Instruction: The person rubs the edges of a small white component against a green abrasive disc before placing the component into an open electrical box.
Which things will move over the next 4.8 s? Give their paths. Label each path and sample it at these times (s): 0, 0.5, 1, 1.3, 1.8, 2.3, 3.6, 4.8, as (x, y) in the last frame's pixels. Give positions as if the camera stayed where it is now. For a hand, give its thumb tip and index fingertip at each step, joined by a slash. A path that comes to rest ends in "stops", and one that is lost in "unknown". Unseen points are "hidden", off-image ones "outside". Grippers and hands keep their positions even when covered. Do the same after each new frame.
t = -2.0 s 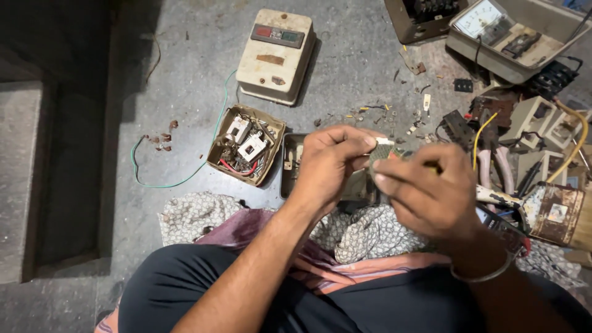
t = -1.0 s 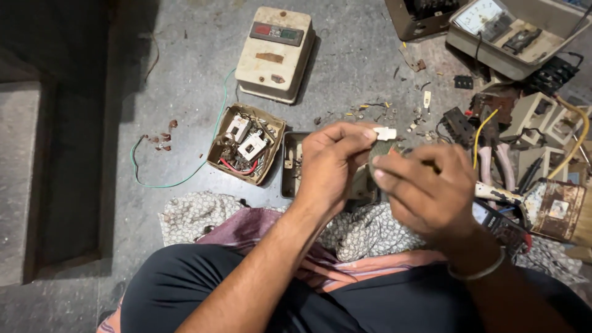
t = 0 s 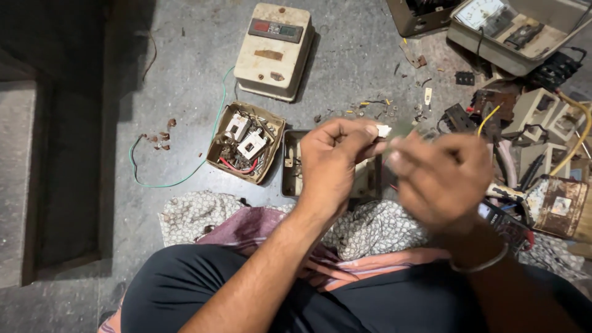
green abrasive disc: (403, 139) (408, 130) (406, 135) (398, 144) (384, 152) (398, 145) (385, 160) (401, 148)
right hand: (403, 155)/(397, 154) (406, 153)/(399, 145) (397, 156)/(395, 153) (395, 173)/(389, 166) (384, 176)/(375, 169) (393, 174)/(389, 167) (385, 190)/(378, 183) (392, 175)/(394, 170)

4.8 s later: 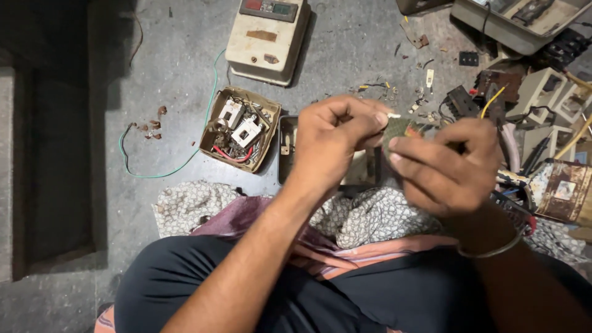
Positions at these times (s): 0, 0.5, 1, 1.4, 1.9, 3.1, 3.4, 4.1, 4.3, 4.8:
small white component: (391, 117) (390, 119) (389, 110) (392, 118) (394, 118) (392, 131) (390, 137) (408, 123) stops
green abrasive disc: (402, 133) (412, 125) (391, 143) (410, 125) (412, 129) (419, 143) (419, 132) (433, 131) stops
left hand: (376, 118)/(380, 123) (375, 114)/(378, 120) (373, 105)/(378, 105) (378, 118)/(384, 119) (384, 120)/(386, 124) (391, 120)/(391, 127) (395, 123)/(390, 117) (407, 141)/(410, 105) (406, 138)/(409, 104) (402, 134)/(408, 113)
right hand: (393, 162)/(395, 157) (407, 159)/(413, 152) (381, 166)/(386, 173) (407, 157)/(405, 152) (405, 157)/(403, 153) (395, 143)/(407, 115) (399, 141)/(404, 109) (413, 133)/(415, 111) (415, 133)/(415, 111) (417, 135)/(420, 114)

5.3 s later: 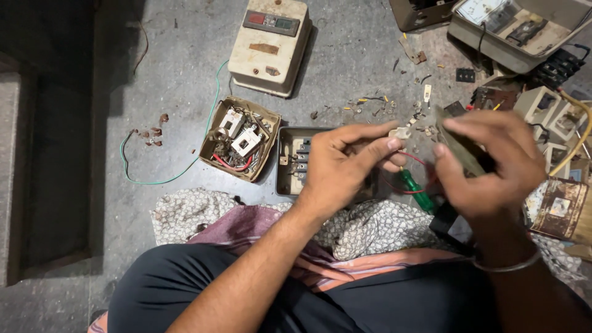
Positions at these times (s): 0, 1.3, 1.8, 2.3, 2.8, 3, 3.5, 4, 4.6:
small white component: (400, 134) (384, 134) (387, 138) (394, 137) (395, 138) (392, 135) (392, 136) (391, 139) (386, 177)
green abrasive disc: (460, 148) (397, 163) (406, 165) (414, 162) (417, 161) (410, 162) (409, 160) (410, 168) (416, 189)
left hand: (390, 143)/(398, 125) (376, 137)/(382, 137) (375, 139)/(383, 134) (381, 140)/(389, 134) (382, 139)/(390, 136) (379, 138)/(387, 133) (382, 139)/(388, 134) (386, 143)/(392, 143) (384, 165)/(388, 170)
right hand: (448, 148)/(453, 130) (382, 173)/(390, 167) (393, 174)/(399, 185) (402, 164)/(413, 161) (408, 166)/(419, 161) (399, 168)/(409, 159) (396, 164)/(404, 160) (401, 176)/(410, 174) (404, 203)/(411, 191)

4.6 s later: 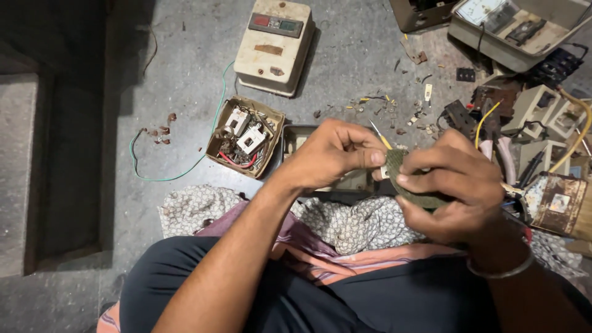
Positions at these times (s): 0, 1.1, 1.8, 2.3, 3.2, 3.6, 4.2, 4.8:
small white component: (385, 170) (383, 136) (386, 124) (384, 135) (377, 157) (380, 163) (382, 162) (383, 138)
green abrasive disc: (413, 180) (403, 172) (414, 156) (404, 160) (401, 182) (404, 172) (407, 174) (414, 168)
left hand: (383, 158)/(386, 164) (377, 132)/(381, 138) (374, 125)/(382, 126) (379, 137)/(384, 138) (373, 150)/(377, 155) (381, 155)/(387, 158) (382, 154)/(386, 157) (372, 133)/(380, 138)
right hand: (401, 194)/(407, 182) (390, 181)/(398, 173) (402, 163)/(410, 156) (394, 168)/(400, 160) (397, 196)/(400, 187) (394, 183)/(398, 173) (396, 187)/(404, 177) (410, 179)/(414, 169)

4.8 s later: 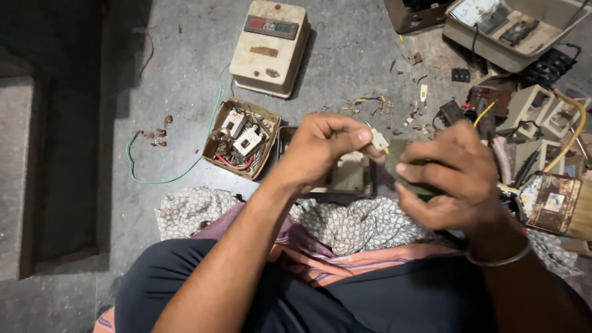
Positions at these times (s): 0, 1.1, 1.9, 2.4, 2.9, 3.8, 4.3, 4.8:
small white component: (378, 140) (387, 142) (385, 138) (367, 132) (381, 137) (375, 137) (367, 134) (359, 130)
green abrasive disc: (409, 169) (399, 166) (392, 157) (404, 144) (404, 142) (399, 140) (391, 140) (378, 151)
left hand: (367, 135)/(375, 140) (376, 144)/(384, 131) (367, 138)/(374, 134) (363, 130)/(363, 141) (378, 137)/(386, 132) (370, 138)/(375, 134) (359, 125)/(366, 132) (355, 122)/(358, 133)
right hand: (405, 181)/(409, 171) (403, 144)/(390, 148) (393, 145)/(390, 143) (414, 139)/(405, 135) (393, 156)/(393, 118) (383, 161)/(391, 123) (376, 162)/(384, 125) (367, 173)/(371, 141)

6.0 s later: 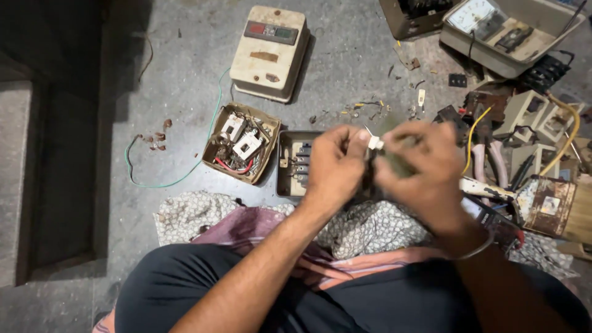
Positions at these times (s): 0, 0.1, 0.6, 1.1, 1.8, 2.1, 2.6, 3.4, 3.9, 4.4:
small white component: (375, 142) (368, 136) (378, 140) (390, 147) (382, 147) (382, 151) (378, 147) (383, 153) (392, 166) (381, 148)
green abrasive disc: (396, 154) (384, 168) (393, 148) (410, 153) (413, 148) (413, 152) (411, 154) (418, 148) (424, 149) (411, 155)
left hand: (366, 133)/(368, 148) (358, 127)/(361, 139) (369, 132)/(374, 137) (387, 151)/(385, 152) (379, 147)/(383, 144) (379, 150)/(382, 148) (371, 148)/(375, 148) (378, 154)/(384, 153) (388, 168)/(390, 165) (378, 150)/(381, 149)
right hand: (382, 159)/(386, 143) (377, 174)/(380, 162) (397, 157)/(402, 116) (397, 139)/(400, 131) (402, 128)/(415, 123) (403, 130)/(418, 125) (402, 138)/(416, 130) (411, 133)/(424, 128) (414, 127)/(426, 123) (400, 140)/(411, 134)

